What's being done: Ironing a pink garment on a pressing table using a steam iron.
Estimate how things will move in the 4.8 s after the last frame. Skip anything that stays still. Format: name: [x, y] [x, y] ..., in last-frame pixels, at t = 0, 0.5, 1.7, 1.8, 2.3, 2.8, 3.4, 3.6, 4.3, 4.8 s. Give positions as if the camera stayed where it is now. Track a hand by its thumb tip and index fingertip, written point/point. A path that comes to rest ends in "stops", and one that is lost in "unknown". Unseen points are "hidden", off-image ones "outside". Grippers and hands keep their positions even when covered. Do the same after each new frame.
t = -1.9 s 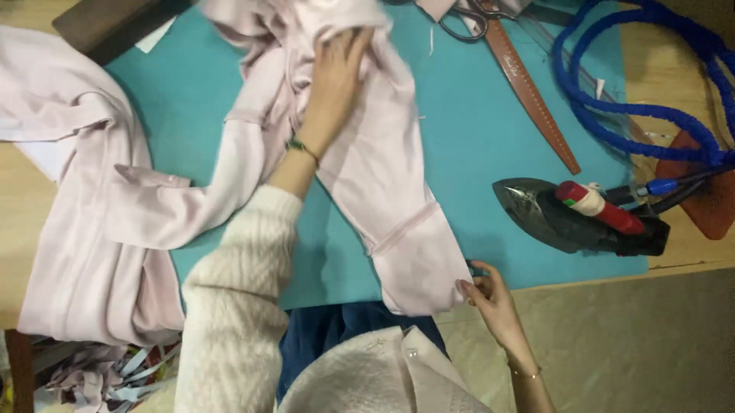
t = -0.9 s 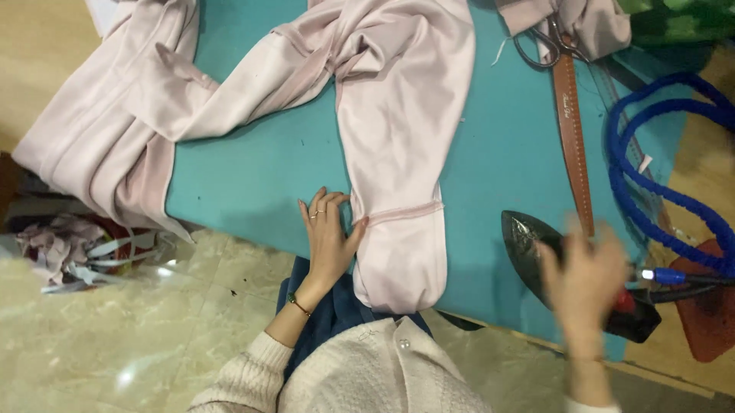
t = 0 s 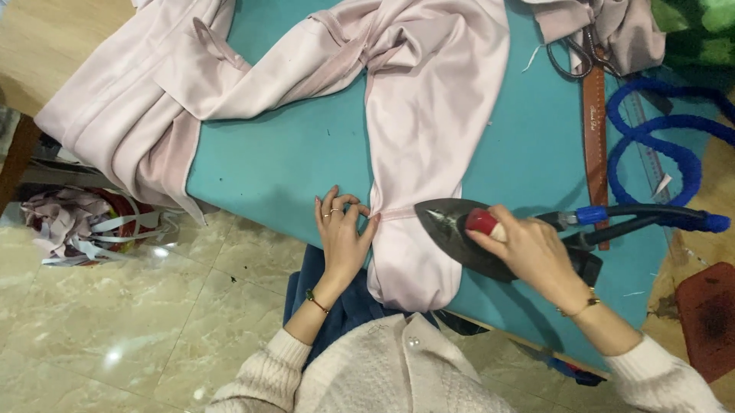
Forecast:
pink satin garment: [413, 103] [413, 103] [413, 103] [413, 103] [413, 103] [413, 103] [405, 82] [410, 69] [362, 77] [247, 33]
black steam iron with red handle: [500, 239] [492, 237] [516, 236] [511, 235] [527, 244] [590, 268] stops
left hand: [377, 216]/[365, 218] [376, 216]/[364, 218] [373, 215]/[366, 217] [373, 215]/[366, 217] [372, 217]/[366, 212] [434, 146]/[468, 145] [420, 115]/[420, 110] [422, 75]/[418, 74] [341, 75]/[361, 67] outside
right hand: [474, 239]/[491, 221] [465, 236]/[483, 219] [487, 234]/[507, 218] [482, 234]/[500, 217] [501, 238]/[521, 224] [558, 257]/[600, 234] [493, 313]/[494, 301] [553, 326]/[547, 314] [540, 289]/[549, 279] [425, 326]/[425, 324]

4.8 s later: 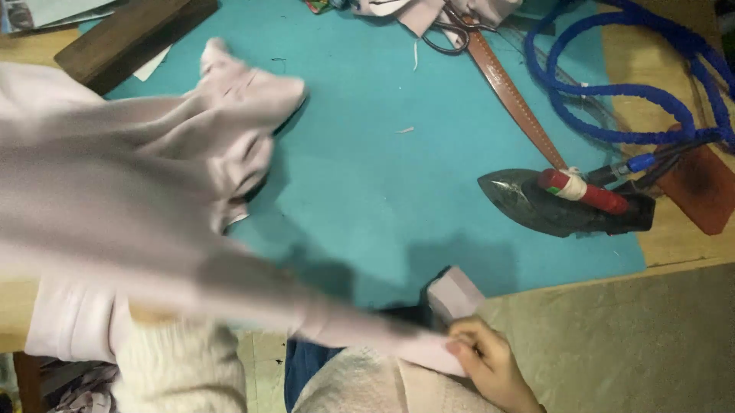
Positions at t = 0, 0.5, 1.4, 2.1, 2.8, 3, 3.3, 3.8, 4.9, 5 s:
pink satin garment: [161, 201] [306, 167] stops
black steam iron with red handle: [566, 201] [566, 201] [566, 201] [509, 227] [436, 232] [440, 229] [471, 221] [478, 228] [470, 237] [472, 237]
left hand: [248, 100]/[260, 78] [386, 156]/[388, 131] [401, 249]/[389, 219] [401, 251]/[387, 223] [364, 262]/[351, 235] [363, 263]/[348, 234] [371, 266]/[360, 237] [368, 263]/[357, 237] [395, 228]/[389, 215] [399, 222]/[392, 212]
right hand: [451, 342]/[451, 340] [467, 295]/[475, 277] [472, 221]/[482, 180] [497, 229]/[492, 202] [407, 251]/[406, 217] [407, 242]/[411, 217] [446, 227]/[455, 202] [457, 239]/[462, 213] [448, 250]/[456, 225] [449, 248]/[458, 223]

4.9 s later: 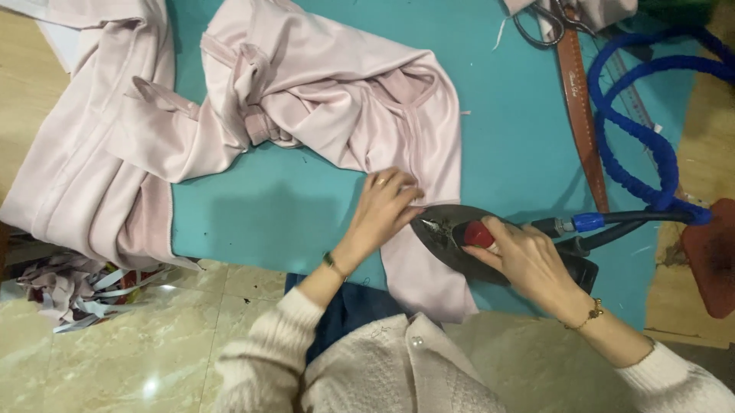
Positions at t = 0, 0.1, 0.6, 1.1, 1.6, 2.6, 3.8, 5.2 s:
pink satin garment: [356, 117] [356, 117] [356, 117] [356, 117] [356, 117] [337, 123] [363, 127] [363, 127]
black steam iron with red handle: [496, 245] [498, 247] [483, 233] [465, 229] [573, 262] [606, 260] [606, 260] [461, 235]
left hand: [420, 212]/[418, 197] [424, 207]/[421, 194] [409, 187]/[415, 176] [378, 171]/[387, 167] [390, 175]/[396, 170] [299, 99]/[291, 81] [438, 263]/[453, 230] [402, 224]/[394, 227]
right hand: [470, 251]/[487, 229] [472, 249]/[489, 228] [451, 242]/[468, 220] [427, 241]/[446, 216] [559, 238]/[583, 242] [469, 313]/[459, 313] [455, 265]/[476, 234] [448, 213]/[470, 214]

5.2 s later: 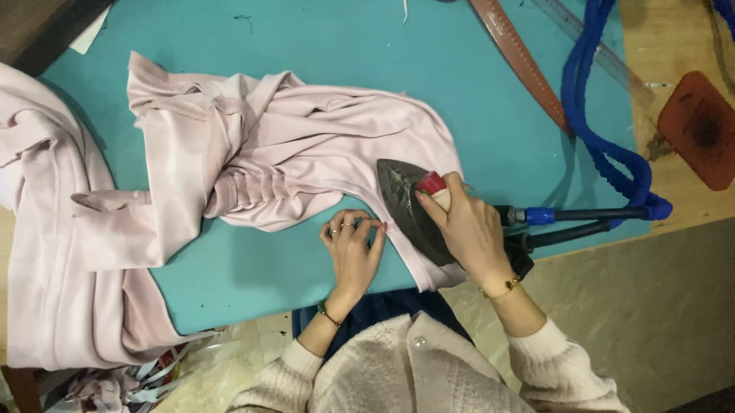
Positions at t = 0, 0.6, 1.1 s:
black steam iron with red handle: [442, 218] [474, 246] [536, 269]
left hand: [385, 225]/[379, 231] [384, 223]/[380, 225] [428, 238]/[415, 210]
right hand: [421, 204]/[443, 195] [449, 237]/[472, 228] [518, 261]/[531, 242]

